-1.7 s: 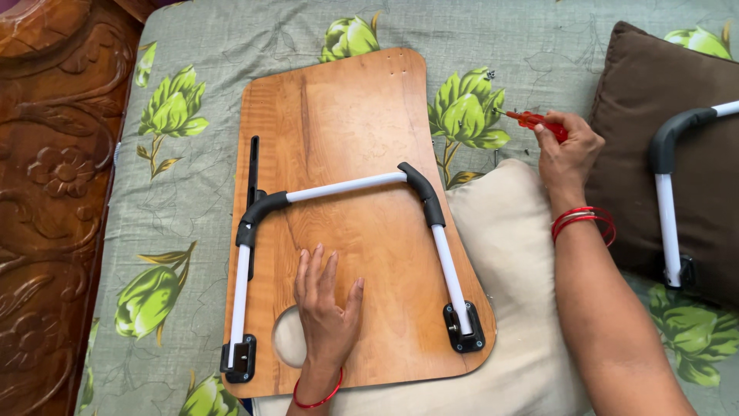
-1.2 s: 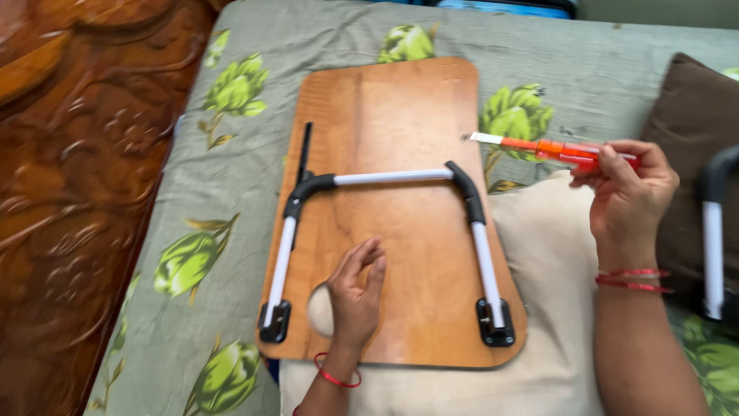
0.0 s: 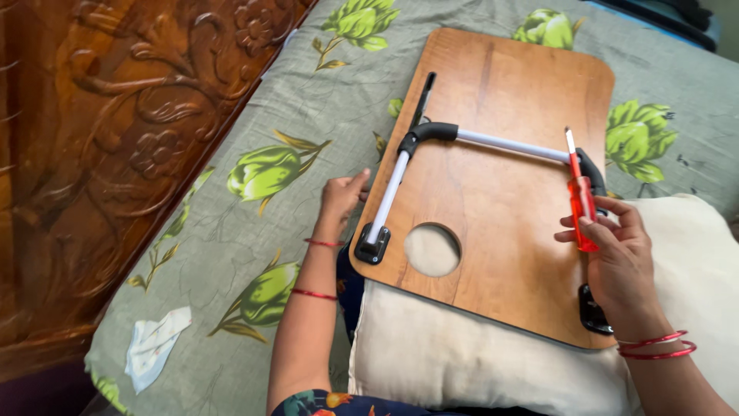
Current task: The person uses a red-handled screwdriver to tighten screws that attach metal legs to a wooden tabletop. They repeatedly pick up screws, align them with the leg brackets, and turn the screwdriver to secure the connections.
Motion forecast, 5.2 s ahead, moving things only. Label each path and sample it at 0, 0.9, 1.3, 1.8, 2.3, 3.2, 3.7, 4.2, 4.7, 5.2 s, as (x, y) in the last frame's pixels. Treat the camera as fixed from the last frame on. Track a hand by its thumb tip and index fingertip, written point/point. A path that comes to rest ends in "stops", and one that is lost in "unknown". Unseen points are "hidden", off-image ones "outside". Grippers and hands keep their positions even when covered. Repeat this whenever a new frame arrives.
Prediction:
red-handled screwdriver: (580, 194) (502, 125) (658, 158) (696, 246) (692, 236) (696, 235) (736, 269) (722, 276) (722, 274) outside
wooden lap table with metal leg: (499, 173) (407, 222) (434, 217) (429, 205) stops
left hand: (368, 171)/(371, 185) (339, 285)/(352, 282) (505, 312)/(512, 329) (531, 286)/(552, 271) (573, 239)/(585, 234) (615, 275)/(617, 274) (615, 280)/(632, 264) (615, 284)/(631, 271) (634, 282)/(645, 266) (619, 309)/(662, 251)
right hand: (585, 219)/(591, 200) (543, 129)/(527, 128) (701, 200)/(682, 189) (727, 289)/(710, 258) (723, 277)/(706, 248) (732, 282)/(717, 248) outside outside/(735, 290) outside/(734, 290) outside

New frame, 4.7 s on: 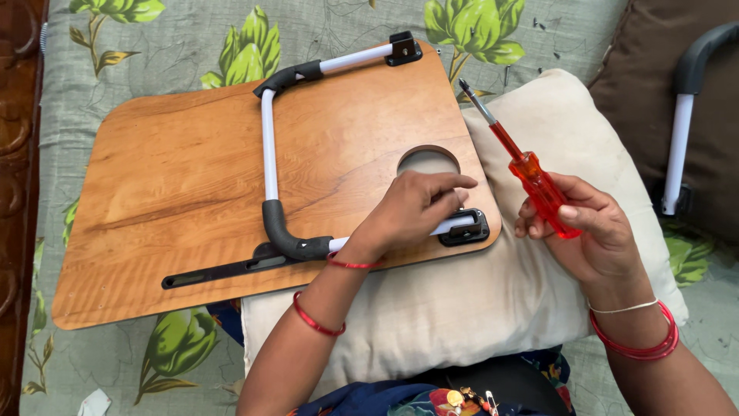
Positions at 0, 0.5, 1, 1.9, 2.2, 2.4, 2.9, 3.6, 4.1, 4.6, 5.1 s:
red-handled screwdriver: (529, 171) (560, 206) (537, 320) (532, 324) (530, 321) (529, 319) (527, 315) (523, 305) (543, 307) (525, 308) (512, 299)
wooden lap table with metal leg: (283, 187) (283, 187) (283, 187) (283, 187) (283, 187) (283, 187) (283, 187) (283, 187) (283, 187) (266, 180) (262, 180)
left hand: (465, 205)/(473, 184) (456, 239)/(471, 172) (452, 240)/(470, 177) (456, 240)/(468, 177) (456, 240)/(469, 176) (455, 241)/(469, 175) (453, 241)/(470, 168) (451, 241)/(467, 169) (448, 238)/(465, 170) (457, 226)/(468, 164) (449, 209)/(450, 152)
right hand: (568, 213)/(542, 182) (617, 242)/(620, 218) (559, 363)/(591, 379) (548, 369)/(581, 387) (549, 365)/(578, 381) (550, 361)/(588, 380) (545, 358)/(588, 370) (550, 337)/(591, 344) (575, 353)/(584, 337) (542, 338)/(542, 333) (521, 333)/(525, 322)

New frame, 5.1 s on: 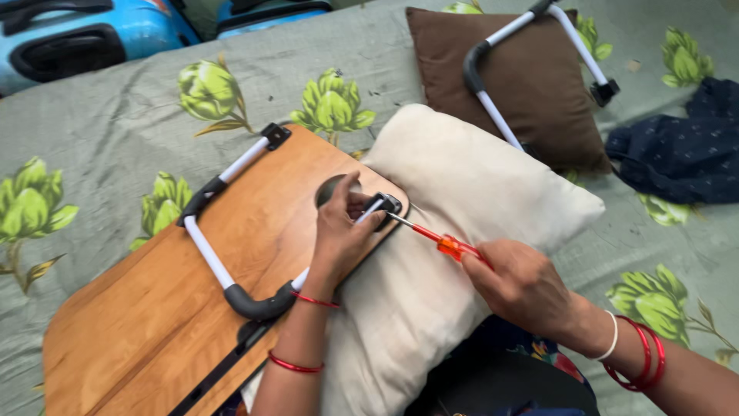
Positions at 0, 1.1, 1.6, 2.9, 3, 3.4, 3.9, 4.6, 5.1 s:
left hand: (379, 214)/(358, 175) (379, 217)/(365, 183) (378, 217)/(368, 183) (379, 217)/(369, 183) stops
right hand: (474, 270)/(469, 258) (472, 254)/(463, 256) (482, 259)/(469, 239) (471, 266)/(471, 236) (473, 256)/(465, 245) (472, 265)/(467, 239) (476, 265)/(475, 242) (462, 275)/(463, 238) (461, 283)/(455, 239)

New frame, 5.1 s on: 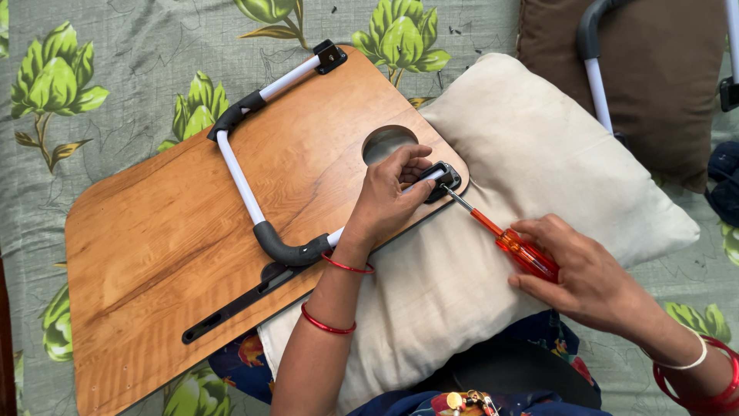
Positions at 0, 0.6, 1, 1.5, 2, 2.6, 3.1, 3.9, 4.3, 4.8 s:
right hand: (512, 277)/(514, 228) (513, 273)/(528, 234) (507, 260)/(515, 249) (519, 278)/(521, 234) (526, 286)/(525, 243) (516, 280)/(524, 245) (512, 274)/(509, 247) (510, 278)/(522, 247) (524, 252)/(512, 241) (513, 262)/(509, 243)

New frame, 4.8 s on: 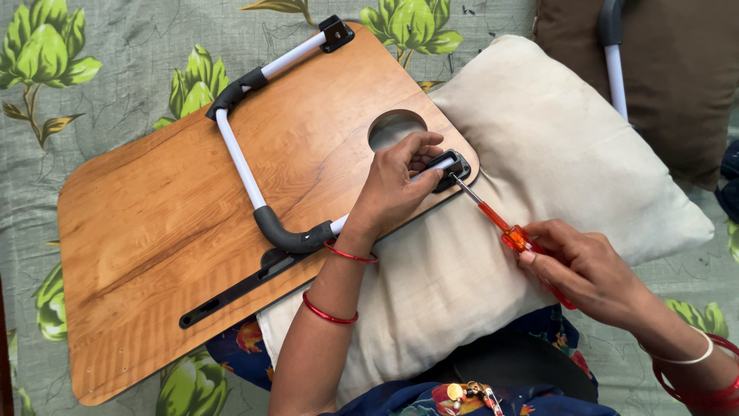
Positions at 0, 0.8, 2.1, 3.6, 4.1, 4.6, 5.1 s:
red-handled screwdriver: (516, 240) (513, 243) (501, 248) (516, 234) (519, 236) (512, 238) (524, 233)
left hand: (439, 172)/(441, 140) (439, 171)/(442, 140) (462, 188)/(446, 141) (458, 198)/(450, 139) (466, 200)/(450, 141) (462, 195)/(451, 139) (462, 196)/(451, 139)
right hand: (521, 255)/(516, 236) (514, 274)/(507, 230) (516, 247)/(492, 234) (549, 243)/(526, 234) (548, 273)/(537, 242) (514, 279)/(526, 231) (541, 262)/(537, 234)

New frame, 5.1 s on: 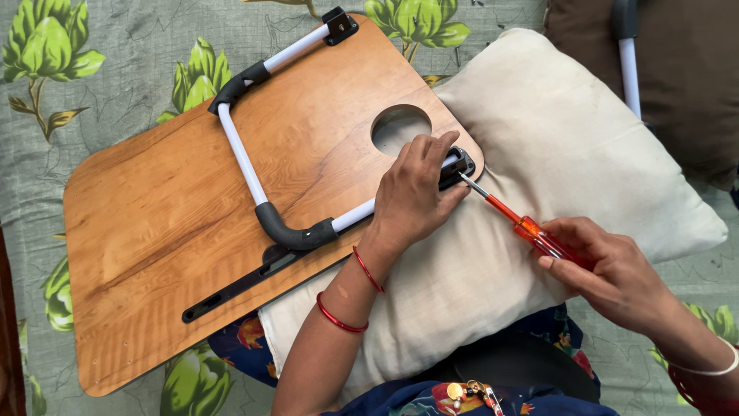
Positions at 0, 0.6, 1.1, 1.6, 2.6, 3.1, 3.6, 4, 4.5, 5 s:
red-handled screwdriver: (530, 231) (517, 241) (536, 224) (531, 229) (539, 222) (543, 214) (534, 227) (529, 230) (516, 236) (523, 237)
left hand: (465, 192)/(455, 134) (467, 187)/(452, 135) (448, 182)/(451, 135) (446, 180)/(450, 134) (444, 174)/(440, 122) (439, 174)/(439, 127) (438, 174)/(440, 132) (439, 173)/(440, 134) (440, 174)/(441, 139) (441, 173)/(442, 140)
right hand: (546, 261)/(543, 232) (522, 266)/(521, 239) (552, 248)/(547, 227) (536, 259)/(543, 224) (572, 258)/(575, 227) (571, 244)/(589, 210) (550, 259)/(559, 226) (536, 265)/(547, 235) (514, 275)/(526, 239) (534, 258)/(537, 240)

